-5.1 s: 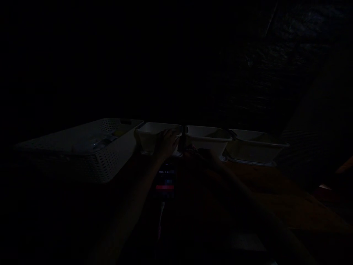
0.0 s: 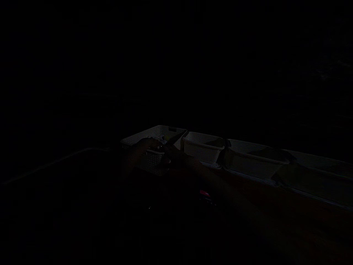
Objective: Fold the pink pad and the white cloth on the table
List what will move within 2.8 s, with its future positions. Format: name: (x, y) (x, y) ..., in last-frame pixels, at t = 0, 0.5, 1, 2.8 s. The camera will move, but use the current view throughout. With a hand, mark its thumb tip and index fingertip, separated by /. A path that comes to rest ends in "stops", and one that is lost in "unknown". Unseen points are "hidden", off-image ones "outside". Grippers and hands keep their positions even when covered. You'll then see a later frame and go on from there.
white cloth: hidden hidden (157, 140) (234, 163)
right hand: (164, 165)/(161, 147) (164, 166)/(161, 148) (162, 165)/(159, 150) (242, 165)/(241, 160)

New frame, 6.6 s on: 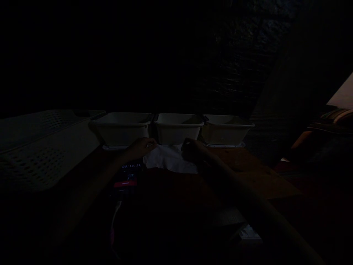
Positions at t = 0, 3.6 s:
white cloth: (170, 158) (183, 157)
left hand: (158, 145)/(158, 147) (165, 162)/(168, 157)
right hand: (185, 149)/(183, 147) (196, 149)/(193, 147)

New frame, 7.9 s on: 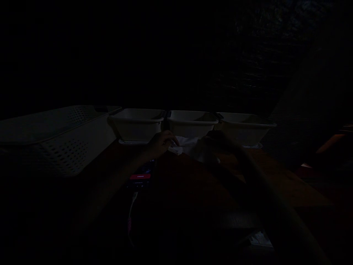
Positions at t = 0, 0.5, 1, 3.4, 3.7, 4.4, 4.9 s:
pink pad: hidden hidden hidden (186, 148) (186, 148) (172, 148) (175, 146)
white cloth: (193, 147) (198, 166) (194, 163) (202, 162) stops
left hand: (168, 142)/(178, 145) (176, 154)/(182, 156) (170, 151)/(175, 153) (169, 150)/(172, 150) (168, 148)/(171, 150) (163, 150)/(171, 151) (169, 149)/(171, 147)
right hand: (206, 137)/(208, 139) (213, 144)/(214, 147) (206, 143)/(206, 143) (202, 143)/(203, 142) (203, 146)/(200, 146) (174, 158)/(173, 156) (183, 145)/(183, 142)

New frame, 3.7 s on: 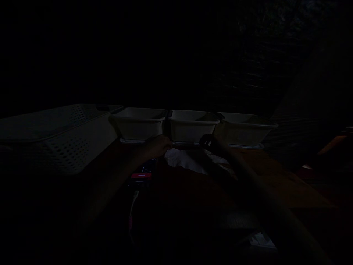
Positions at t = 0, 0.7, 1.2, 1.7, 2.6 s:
pink pad: (186, 147) (172, 147) (176, 146) stops
left hand: (169, 147)/(171, 149) (164, 149)/(171, 151) (170, 149)/(172, 146) (173, 144)/(176, 142) (167, 144)/(170, 143)
right hand: (204, 146)/(201, 146) (175, 157)/(173, 155) (184, 144)/(184, 142) (185, 143)/(184, 137) (184, 145)/(182, 139)

